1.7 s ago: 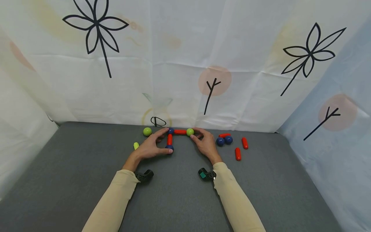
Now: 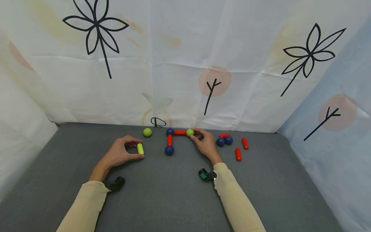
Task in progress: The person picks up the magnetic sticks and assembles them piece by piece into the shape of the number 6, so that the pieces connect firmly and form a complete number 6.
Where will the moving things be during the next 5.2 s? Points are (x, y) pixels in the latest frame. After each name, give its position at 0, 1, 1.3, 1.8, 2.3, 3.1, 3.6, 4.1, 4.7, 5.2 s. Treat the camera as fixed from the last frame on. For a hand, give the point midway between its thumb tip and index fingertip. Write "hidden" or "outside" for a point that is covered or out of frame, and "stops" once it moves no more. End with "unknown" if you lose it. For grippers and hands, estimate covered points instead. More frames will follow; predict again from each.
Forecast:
lime green magnetic stick: (140, 149) (166, 160) stops
lime green ball: (147, 132) (147, 132) (147, 132) (147, 132) (147, 132) (147, 132) (147, 132) (148, 132) (158, 150) (166, 151)
left hand: (142, 150) (168, 163) (169, 162) (169, 162) (170, 162) (150, 142) (144, 133) (146, 132) (156, 150) (163, 152)

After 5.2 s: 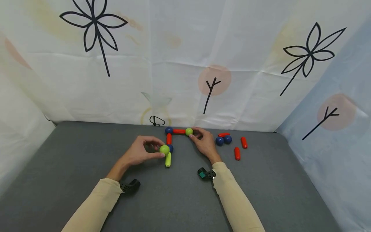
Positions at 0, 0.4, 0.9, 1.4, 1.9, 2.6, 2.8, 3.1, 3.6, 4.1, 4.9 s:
lime green ball: (165, 150) (164, 154) (165, 157) (164, 164) (164, 167) (165, 169) stops
left hand: (162, 151) (162, 156) (163, 159) (162, 165) (163, 169) (164, 170) (164, 170) (163, 159) (164, 148) stops

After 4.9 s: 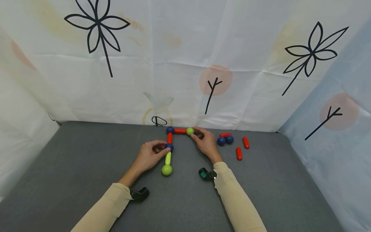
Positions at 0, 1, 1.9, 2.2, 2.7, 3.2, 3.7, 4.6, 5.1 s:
red magnetic stick: (239, 154) (239, 154) (239, 154) (239, 154) (239, 153) (239, 154) (238, 154) (198, 149) (189, 143)
right hand: (191, 132) (194, 130) (225, 132) (234, 139) (237, 152) (237, 155) (235, 156) (194, 150) (186, 144)

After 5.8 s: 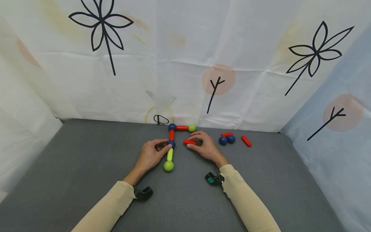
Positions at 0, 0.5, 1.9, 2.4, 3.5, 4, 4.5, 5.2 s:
red magnetic stick: (190, 142) (185, 145) (182, 146) stops
right hand: (187, 144) (181, 146) (186, 137) (191, 131) (193, 128) (203, 129) (221, 131) (224, 141)

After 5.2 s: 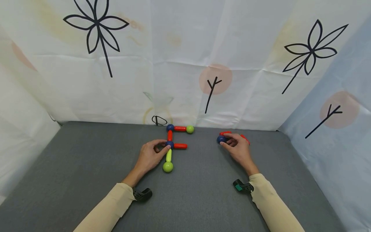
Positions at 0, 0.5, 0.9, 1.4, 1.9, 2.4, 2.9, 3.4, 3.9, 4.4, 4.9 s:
dark blue ball: (221, 140) (217, 141) (212, 142) (199, 145) (193, 147) stops
right hand: (222, 140) (217, 141) (212, 143) (197, 146) (191, 148) (189, 147) (189, 147) (190, 146) (207, 133) (237, 127) (242, 134)

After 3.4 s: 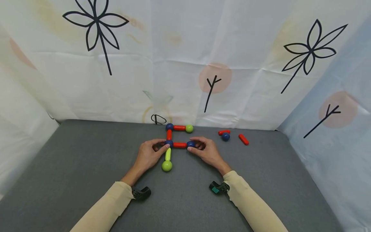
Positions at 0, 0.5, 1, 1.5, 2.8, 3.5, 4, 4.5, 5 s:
red magnetic stick: (243, 139) (243, 139) hidden hidden (223, 130) (199, 151) (196, 155) (194, 156) (192, 156)
right hand: (189, 145) (206, 132) (237, 126) (241, 133) (219, 131) (195, 152) (192, 153) stops

